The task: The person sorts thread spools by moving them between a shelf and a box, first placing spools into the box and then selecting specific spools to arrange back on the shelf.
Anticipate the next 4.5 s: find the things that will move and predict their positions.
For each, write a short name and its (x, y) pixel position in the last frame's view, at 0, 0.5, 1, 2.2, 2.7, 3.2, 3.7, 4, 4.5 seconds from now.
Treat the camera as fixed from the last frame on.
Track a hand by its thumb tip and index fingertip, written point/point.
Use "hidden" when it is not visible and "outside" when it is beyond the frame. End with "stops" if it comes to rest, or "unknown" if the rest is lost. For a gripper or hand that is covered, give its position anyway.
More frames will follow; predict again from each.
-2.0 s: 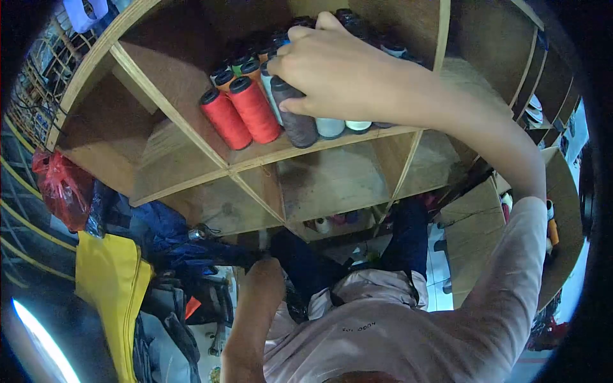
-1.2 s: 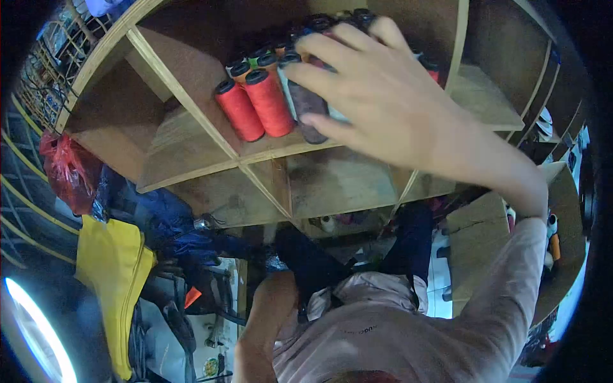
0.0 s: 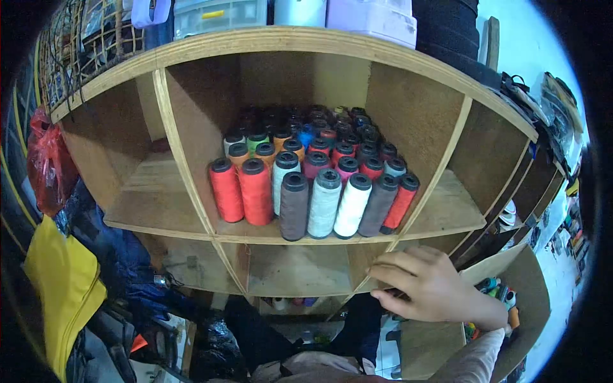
maroon thread spool: hidden hidden hidden (470, 311) (498, 301) (510, 304) (517, 305) (494, 310) (494, 310)
left hand: (252, 350)/(249, 353) (249, 353)/(245, 353) (364, 350)/(372, 343) (464, 311)/(464, 310) (472, 313)/(472, 313) (458, 317)/(452, 314) (457, 318)/(450, 314) (459, 317)/(454, 313) (460, 319)/(458, 315)
right hand: (379, 296)/(377, 275) (367, 306)/(363, 291) (413, 312)/(410, 296) (456, 331)/(455, 320) (487, 312)/(489, 310) (500, 310)/(503, 313) (515, 306)/(517, 305) (513, 319)/(515, 317) (487, 339)/(489, 337)

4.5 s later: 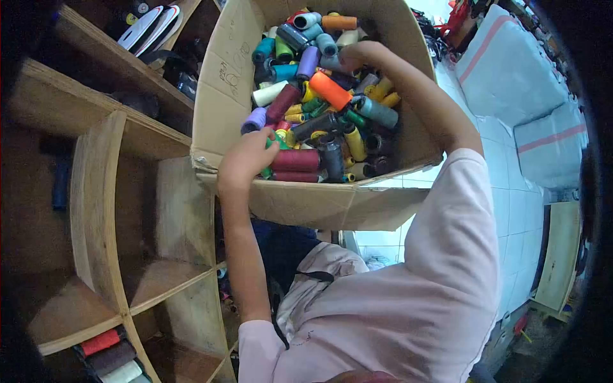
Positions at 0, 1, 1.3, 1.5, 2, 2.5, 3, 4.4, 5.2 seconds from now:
yellow thread spool with black core: (390, 101) (390, 101) (390, 101) (390, 101) (373, 85) (356, 71) (340, 60) (276, 139) (286, 135)
golden yellow thread spool with yellow core: (380, 89) (380, 89) (380, 89) (380, 89) (378, 92) (375, 94) (354, 70) (280, 160) (281, 98)
pale blue thread spool: (335, 63) (345, 70) (351, 70) (334, 65) stops
left hand: (276, 144)/(269, 140) (275, 145)/(268, 140) (275, 145)/(269, 140) (276, 145)/(269, 141) (276, 145)/(269, 139) (275, 143)/(270, 138) (274, 143)/(268, 138) (263, 143)/(263, 135) (287, 115)/(260, 99)
right hand: (347, 72)/(345, 66) (373, 95)/(373, 90) (376, 95)/(379, 88) (370, 84)/(370, 79) (380, 94)/(380, 90) (388, 98)/(378, 84) (367, 64)/(352, 48) (302, 154)/(274, 121) (300, 116)/(292, 96)

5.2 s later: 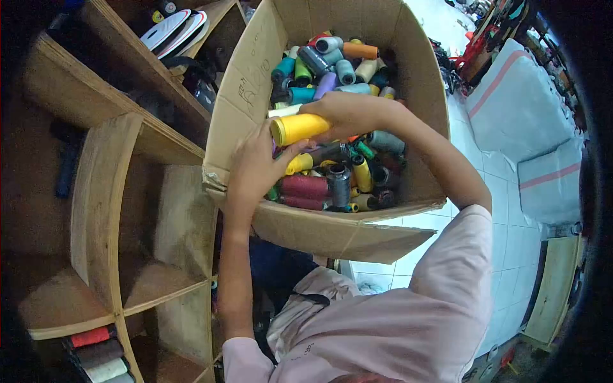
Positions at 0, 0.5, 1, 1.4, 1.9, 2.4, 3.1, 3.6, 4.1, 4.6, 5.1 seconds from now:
yellow thread spool with black core: (299, 164) (290, 148) (278, 128) (266, 108) (138, 318) outside outside outside outside outside outside
golden yellow thread spool with yellow core: (300, 127) (301, 156) (296, 149) (191, 277) outside outside outside outside outside outside outside
left hand: (303, 144)/(278, 124) (300, 168)/(303, 135) (299, 164)/(293, 144) (221, 276)/(187, 261) (202, 379)/(163, 375) outside outside outside outside outside outside
right hand: (315, 146)/(309, 125) (321, 164)/(323, 140) (354, 159)/(360, 146) (269, 99)/(274, 79) (137, 344)/(100, 275) unknown

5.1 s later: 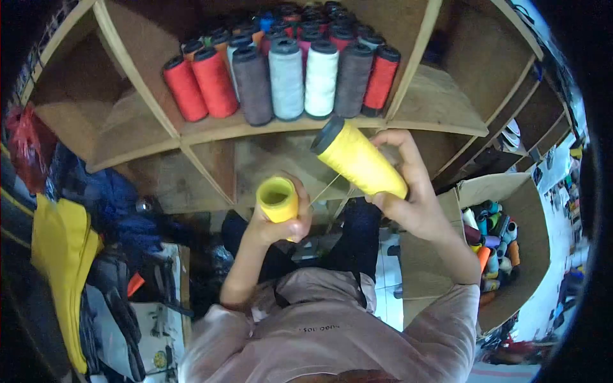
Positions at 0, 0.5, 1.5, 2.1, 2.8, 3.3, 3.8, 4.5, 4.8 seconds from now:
yellow thread spool with black core: (360, 161) (338, 261) (344, 213) (337, 262) (278, 221) (248, 188) (209, 130) (212, 96) (212, 96)
golden yellow thread spool with yellow core: (280, 204) (274, 198) (312, 237) (263, 221) (230, 248) (227, 235) (199, 165) (203, 129) (204, 130)
left hand: (299, 227)/(298, 191) (291, 215)/(291, 187) (333, 249)/(319, 223) (284, 222)/(277, 196) (266, 245)/(229, 223) (251, 220)/(213, 208) (231, 169)/(197, 143) (230, 127)/(203, 116) (232, 126)/(203, 117)
right hand: (372, 201)/(374, 141) (356, 278)/(338, 249) (357, 237)/(351, 203) (367, 275)/(334, 247) (271, 209)/(285, 212) (234, 162)/(256, 172) (205, 143)/(195, 91) (201, 93)/(202, 55) (206, 92)/(204, 58)

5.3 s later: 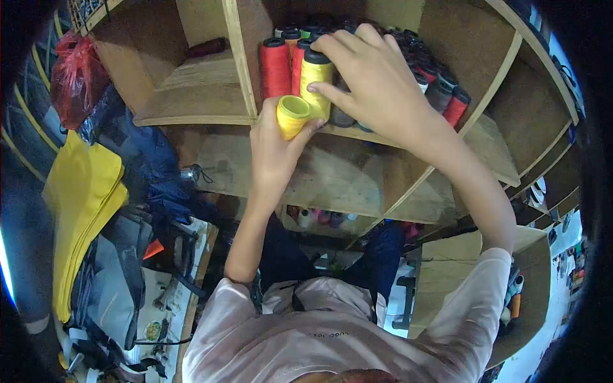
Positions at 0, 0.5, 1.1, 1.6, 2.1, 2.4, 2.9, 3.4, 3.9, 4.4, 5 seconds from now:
golden yellow thread spool with yellow core: (292, 117) (290, 125) (245, 120) (263, 110) (252, 119) (265, 99) (272, 91) (284, 84) stops
left hand: (319, 120)/(290, 104) (315, 127)/(290, 110) (271, 112)/(250, 113) (271, 117)/(246, 93) (233, 138)/(189, 112) (256, 134)/(230, 106) (294, 104)/(265, 79) (295, 100)/(269, 70) (291, 110)/(274, 97) (293, 117)/(272, 101) (293, 117)/(272, 101)
right hand: (321, 84)/(322, 48) (324, 93)/(316, 43) (321, 95)/(319, 44) (324, 95)/(325, 43) (322, 126)/(311, 66) (299, 100)/(275, 65) (325, 60)/(289, 27) (333, 137)/(335, 124) (319, 126)/(327, 126) (318, 132)/(328, 132) (319, 131)/(328, 132)

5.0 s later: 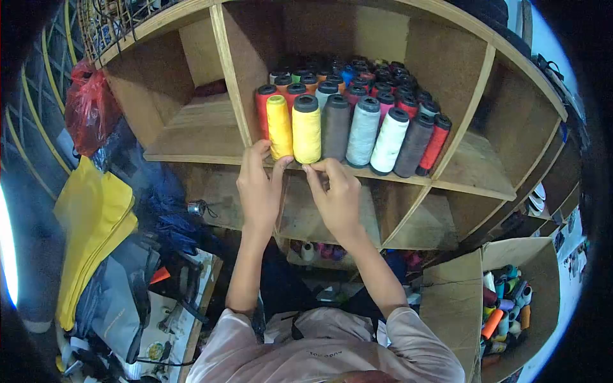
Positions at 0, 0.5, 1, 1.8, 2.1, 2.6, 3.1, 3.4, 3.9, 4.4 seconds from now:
left hand: (286, 158)/(267, 143) (291, 162)/(269, 143) (298, 162)/(271, 142) (298, 165)/(268, 145) (298, 164)/(268, 145) (296, 163)/(268, 144) (300, 166)/(268, 146) (299, 165)/(267, 145) (281, 158)/(265, 142) (284, 154)/(267, 138)
right hand: (309, 170)/(318, 170) (311, 172)/(319, 171) (381, 157)/(386, 160) (382, 164)/(387, 164) (382, 165)/(388, 163) (382, 167)/(388, 165) (382, 167)/(388, 165) (385, 168)/(389, 166) (315, 175)/(318, 166) (306, 169)/(312, 163)

